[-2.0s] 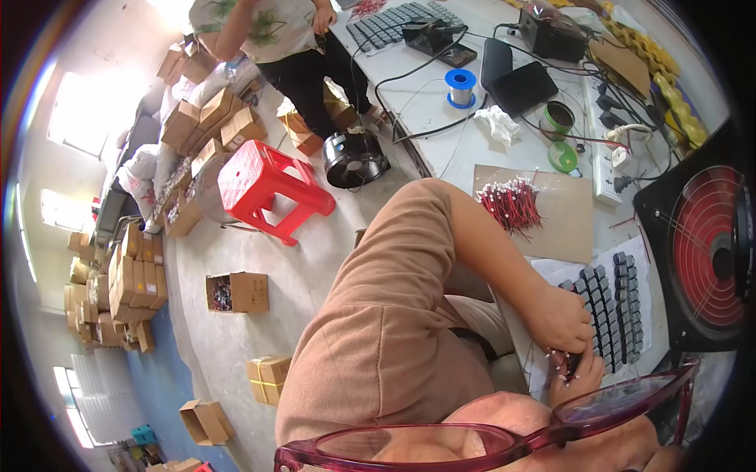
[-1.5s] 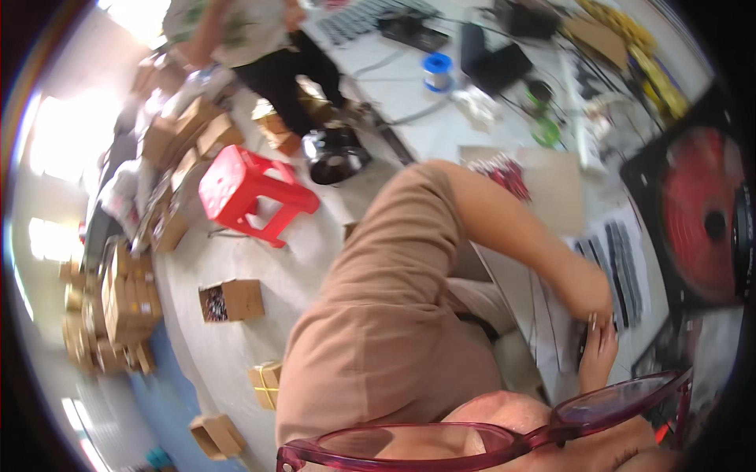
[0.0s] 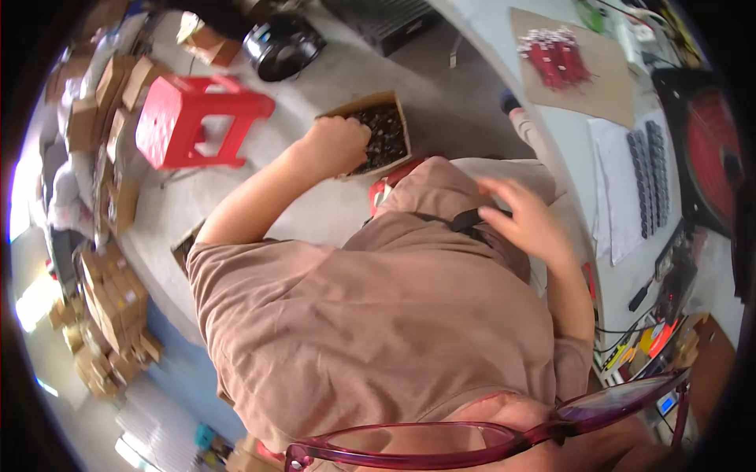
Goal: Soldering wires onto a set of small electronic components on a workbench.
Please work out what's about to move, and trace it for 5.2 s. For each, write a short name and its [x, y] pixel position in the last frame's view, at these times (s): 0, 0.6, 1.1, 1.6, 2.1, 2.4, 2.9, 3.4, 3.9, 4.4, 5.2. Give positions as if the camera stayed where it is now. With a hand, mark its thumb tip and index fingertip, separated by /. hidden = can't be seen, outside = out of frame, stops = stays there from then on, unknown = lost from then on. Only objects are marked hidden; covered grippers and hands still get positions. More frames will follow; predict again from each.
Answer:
rows of small grey components: [648, 177] [641, 174] [628, 175] [618, 196] [618, 197] [614, 197] [615, 192] [622, 192] stops
pile of red wires with white plugs: [555, 58] [555, 58] [555, 58] [555, 58] [555, 58] [555, 58] [555, 58] [555, 58] [555, 58] [537, 55] [540, 76]
left hand: [358, 158]/[351, 144] [656, 145]/[664, 141] [640, 147]/[646, 139] [629, 164]/[643, 157] [622, 151]/[637, 157] [627, 155]/[642, 156] [587, 168]/[601, 161] [601, 176]/[622, 181] [574, 88]/[599, 84] [490, 62]/[520, 61] [520, 131]/[548, 125]
right hand: [484, 216]/[483, 182] [657, 208]/[666, 203] [648, 205]/[657, 194] [639, 228]/[651, 215] [642, 241]/[647, 232] [640, 234]/[644, 225] [610, 258]/[622, 260] [666, 284]/[667, 275] [669, 301]/[674, 294] [675, 298]/[679, 290] [669, 284]/[674, 277]

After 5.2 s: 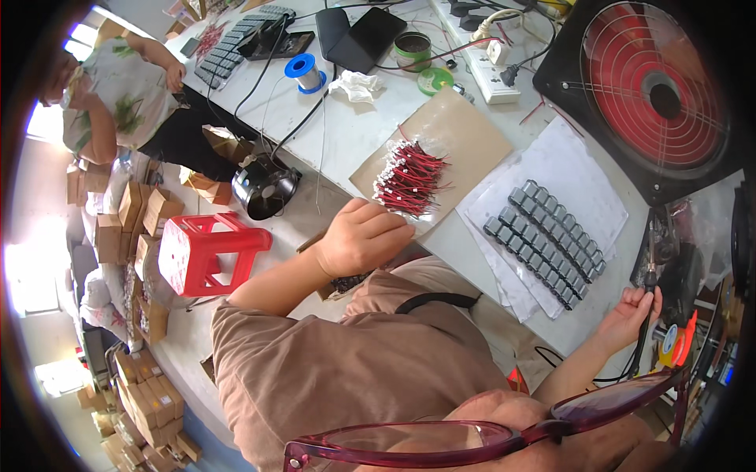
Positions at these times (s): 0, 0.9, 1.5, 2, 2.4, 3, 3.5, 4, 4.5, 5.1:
black-handled soldering iron: [650, 287] [646, 288] [645, 295] [560, 273] [549, 285] [542, 282] [540, 280] [550, 286] [547, 288] [542, 290]
pile of red wires with white plugs: [409, 178] hidden hidden [420, 166] stops
red and black wire with white plug: hidden hidden hidden [467, 222] [461, 231] [463, 228] [463, 227] [463, 227] [468, 232] [474, 238]
left hand: [394, 242]/[410, 229] [450, 169]/[452, 162] [469, 164]/[466, 162] [462, 227]/[465, 219] [466, 232]/[468, 227] [469, 228]/[471, 225] [469, 228]/[471, 224] [471, 228]/[472, 224] [476, 234]/[482, 232] [480, 236]/[480, 235]
right hand: [649, 296]/[654, 284] [647, 302]/[653, 282] [646, 308]/[653, 287] [558, 290]/[566, 260] [543, 279]/[556, 274] [537, 276]/[549, 274] [532, 275]/[545, 272] [549, 283]/[558, 281] [544, 284]/[555, 283] [537, 287]/[549, 285]

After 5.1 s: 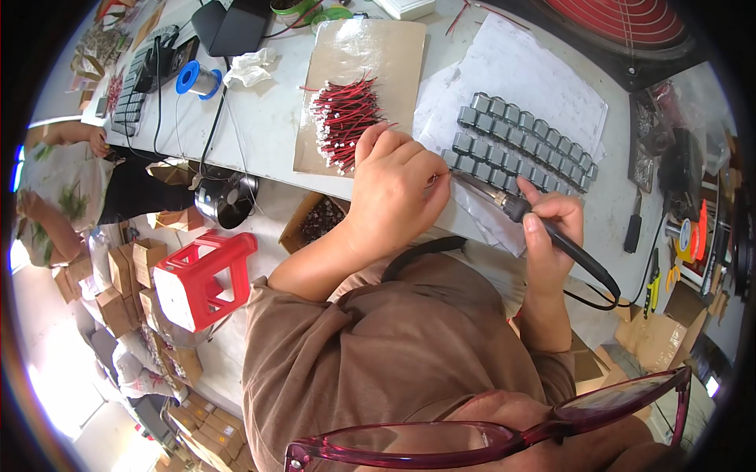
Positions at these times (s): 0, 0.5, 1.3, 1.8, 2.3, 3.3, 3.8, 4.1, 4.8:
black-handled soldering iron: [533, 218] [530, 220] [535, 218] [536, 218] [543, 210] [547, 190] [545, 189] [543, 191] [544, 214]
red and black wire with white plug: hidden hidden hidden hidden hidden hidden hidden [400, 101] [406, 165]
left hand: [440, 175]/[440, 173] [439, 174]/[438, 173] [439, 174]/[441, 172] [443, 176]/[441, 172] [363, 152]/[366, 138] [398, 100]/[400, 92] [397, 104]/[405, 97] [398, 105]/[399, 97] [419, 168]/[416, 159]
right hand: [526, 215]/[540, 210] [524, 215]/[541, 211] [530, 213]/[544, 211] [532, 214]/[545, 209] [545, 206]/[549, 204] [556, 192]/[558, 196] [557, 191]/[558, 196] [554, 193]/[556, 197] [540, 209]/[549, 203]

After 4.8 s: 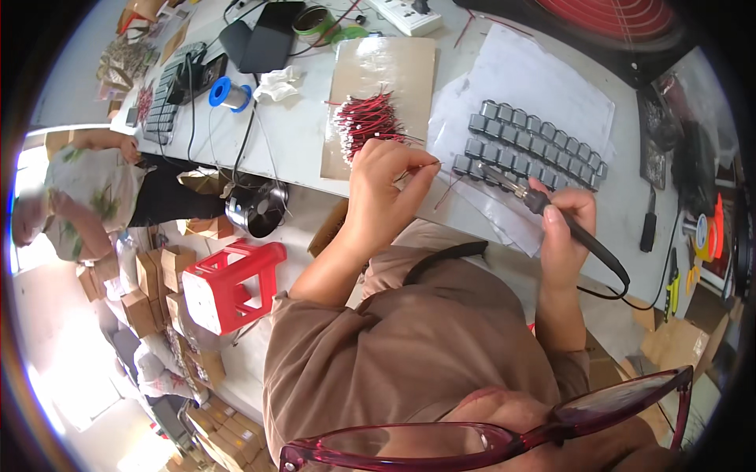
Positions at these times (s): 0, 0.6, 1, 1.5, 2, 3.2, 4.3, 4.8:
black-handled soldering iron: [552, 211] [545, 219] [544, 219] [541, 220] [550, 221] [550, 226] [559, 225] [560, 223]
red and black wire with white plug: [419, 171] [445, 182] [447, 182] [449, 183] [451, 183] [463, 188] stops
left hand: [431, 173]/[428, 165] [453, 181]/[452, 175] [453, 180]/[452, 175] [455, 181]/[453, 176] [455, 180]/[454, 175] [461, 188]/[464, 184] [439, 169]/[440, 156] [374, 153]/[375, 146]
right hand: [548, 206]/[556, 200] [536, 213]/[549, 209] [535, 212]/[547, 209] [531, 215]/[545, 209] [544, 215]/[557, 211] [543, 221]/[557, 220] [559, 218]/[568, 216] [561, 218]/[569, 216]

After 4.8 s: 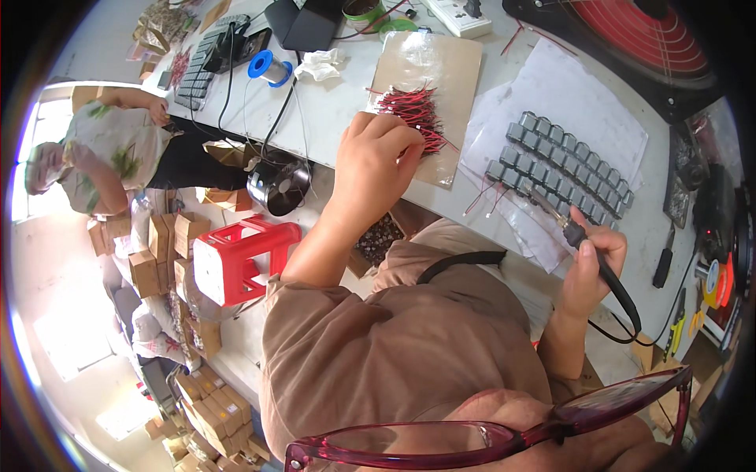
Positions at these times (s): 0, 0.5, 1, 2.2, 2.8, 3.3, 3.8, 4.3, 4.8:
red and black wire with white plug: hidden [471, 162] [489, 197] [491, 195] [492, 195] [497, 200] stops
left hand: [414, 146]/[416, 139] [462, 158]/[472, 148] [493, 197]/[496, 191] [493, 196]/[496, 192] [493, 197]/[497, 190] [485, 209]/[498, 195] [506, 200]/[511, 197] stops

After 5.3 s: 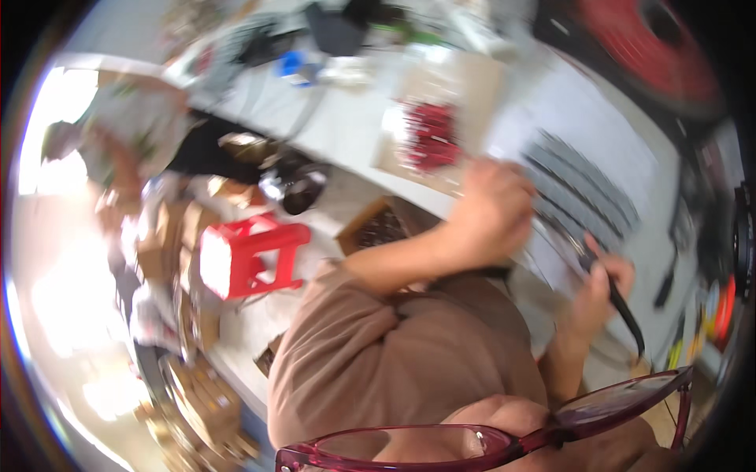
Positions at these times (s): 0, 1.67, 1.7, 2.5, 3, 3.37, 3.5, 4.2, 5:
red and black wire with white plug: hidden [500, 158] [502, 160] [523, 221] [524, 223] [524, 224] [526, 225] [519, 221] [520, 221]
left hand: [523, 212]/[528, 209] [503, 159]/[507, 152] [507, 161]/[512, 154] [530, 222]/[532, 219] [531, 221]/[533, 219] [530, 221]/[533, 219] [531, 221]/[534, 219] [527, 222]/[528, 215] [527, 222]/[527, 217]
right hand: [600, 266]/[603, 267] [600, 259]/[607, 260] [599, 258]/[606, 259] [595, 276]/[604, 279] [591, 276]/[600, 280] [599, 278]/[606, 280] [601, 275]/[608, 277] [606, 258]/[611, 259] [602, 248]/[609, 252]

